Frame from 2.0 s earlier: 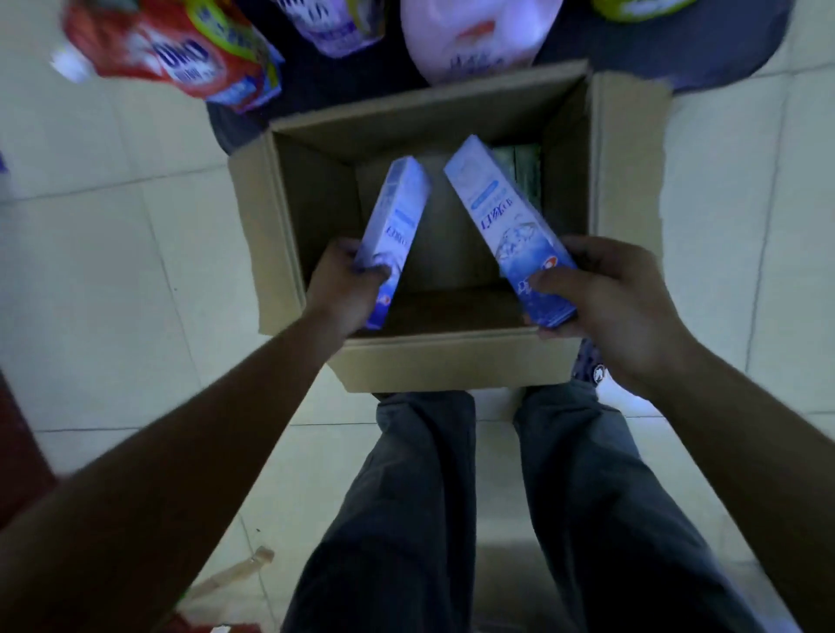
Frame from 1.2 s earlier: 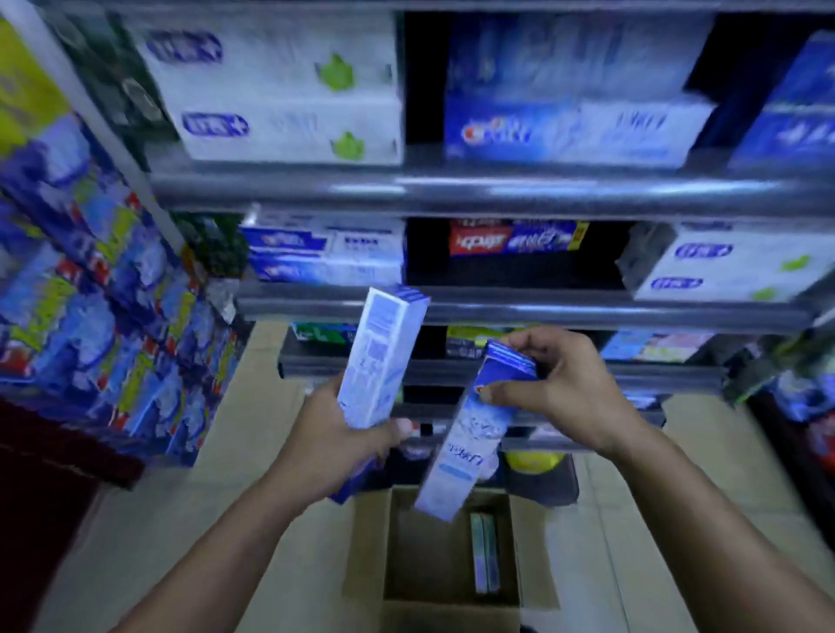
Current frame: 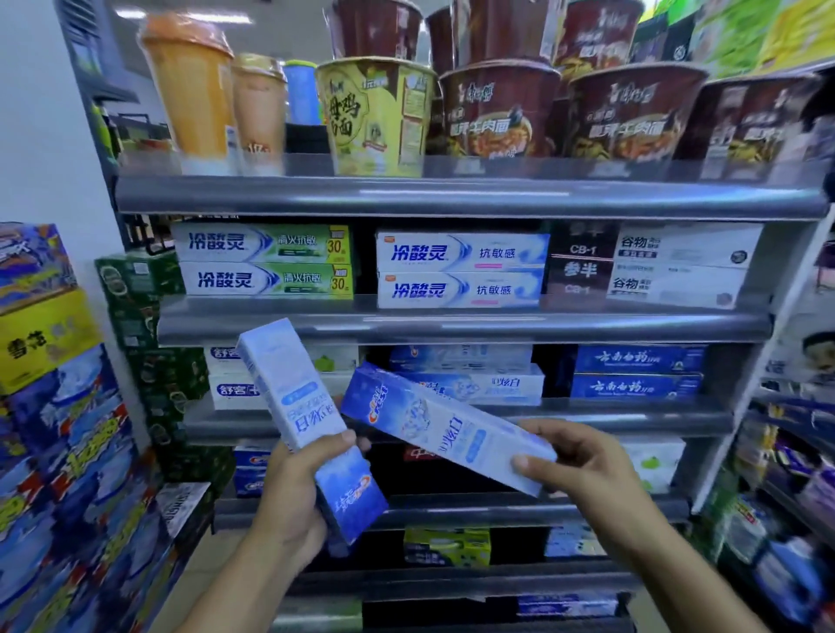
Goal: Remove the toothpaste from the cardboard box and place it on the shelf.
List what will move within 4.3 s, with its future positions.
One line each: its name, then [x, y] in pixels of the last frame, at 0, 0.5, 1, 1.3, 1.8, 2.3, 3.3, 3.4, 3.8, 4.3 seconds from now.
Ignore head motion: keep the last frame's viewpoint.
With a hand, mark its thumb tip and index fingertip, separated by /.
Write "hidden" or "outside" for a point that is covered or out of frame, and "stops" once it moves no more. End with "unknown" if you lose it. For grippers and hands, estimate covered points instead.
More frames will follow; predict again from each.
blue Crest toothpaste box: [447, 428] [479, 382] [474, 359] stops
blue Crest toothpaste box: [311, 428] [373, 428] [398, 393] [393, 400] [445, 459] [481, 406] [462, 390] stops
left hand: [357, 444]/[350, 409] [410, 453]/[391, 421] [421, 425]/[408, 378] [418, 436]/[395, 375] [433, 505]/[445, 454] [417, 417]/[387, 399] [413, 381]/[382, 365] [411, 383]/[381, 366] [413, 387]/[389, 354] [387, 485]/[380, 459]
right hand: [517, 467]/[515, 432] [533, 395]/[553, 362] [516, 360]/[528, 363] [521, 368]/[537, 356] [514, 423]/[508, 371] [561, 409]/[565, 382] [522, 380]/[538, 367] [520, 383]/[537, 372] [521, 382]/[529, 355] [521, 472]/[523, 450]

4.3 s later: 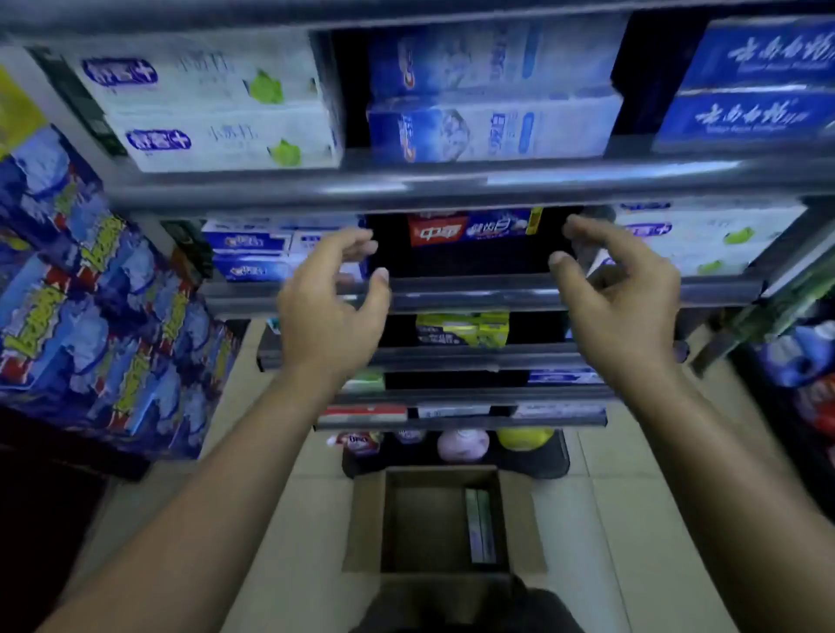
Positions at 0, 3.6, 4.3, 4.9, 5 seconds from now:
green and white toothpaste box: [487, 526] hidden [499, 404] [491, 292] [499, 268]
green and white toothpaste box: [474, 526] hidden [414, 434] [388, 399] [384, 378]

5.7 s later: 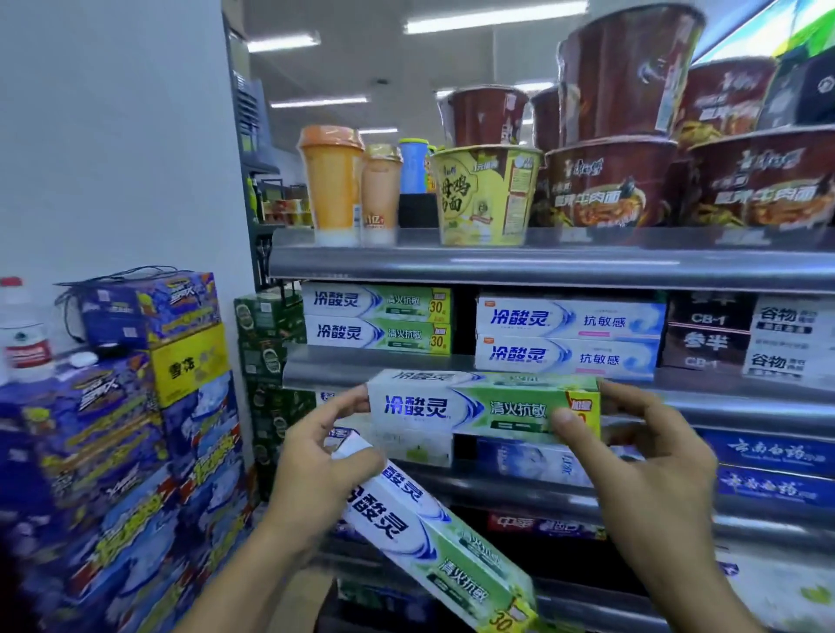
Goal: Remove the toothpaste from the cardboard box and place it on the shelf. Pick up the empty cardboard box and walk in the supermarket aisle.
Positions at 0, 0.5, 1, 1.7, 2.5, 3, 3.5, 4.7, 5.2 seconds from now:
green and white toothpaste box: [484, 406] [357, 321] [367, 342] [362, 343] [362, 343] [362, 343] [362, 343] hidden hidden
green and white toothpaste box: [433, 538] [315, 443] [312, 466] [347, 389] [364, 327] [366, 310] [365, 306] hidden hidden
left hand: [377, 455]/[381, 393] [285, 370]/[283, 311] [301, 381]/[301, 324] [286, 326]/[260, 352] [293, 330]/[274, 300] [302, 301]/[287, 292] [301, 325]/[284, 314] unknown
right hand: [566, 415]/[594, 388] [416, 330]/[434, 304] [426, 344]/[441, 317] [415, 401]/[438, 372] [434, 330]/[452, 302] [425, 312]/[449, 293] [425, 332]/[445, 311] outside outside

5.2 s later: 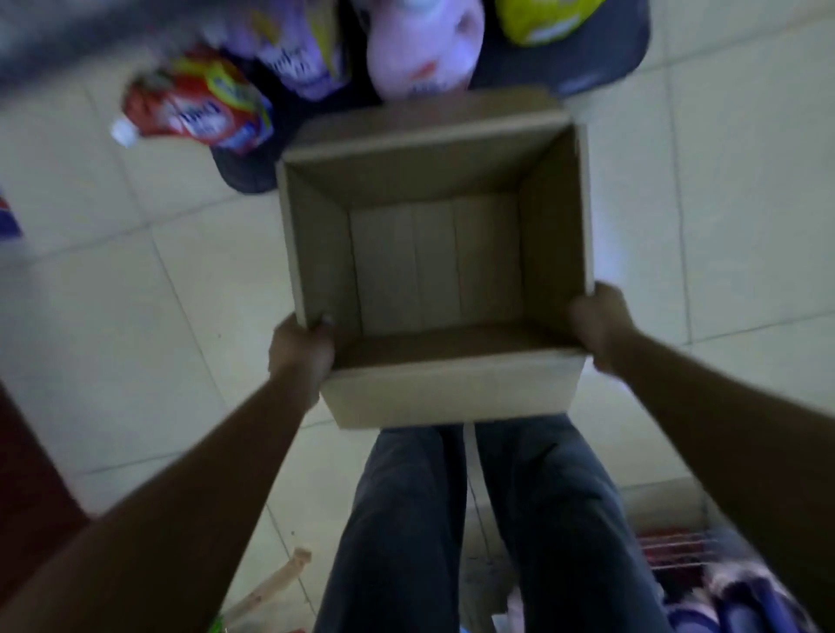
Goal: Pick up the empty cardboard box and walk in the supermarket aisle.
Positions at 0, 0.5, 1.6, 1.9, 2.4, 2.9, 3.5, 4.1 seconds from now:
open cardboard box: [437, 261] [827, 462] hidden hidden hidden hidden hidden hidden
left hand: [329, 318]/[318, 322] [201, 501]/[202, 460] unknown
right hand: [560, 305]/[557, 293] outside unknown

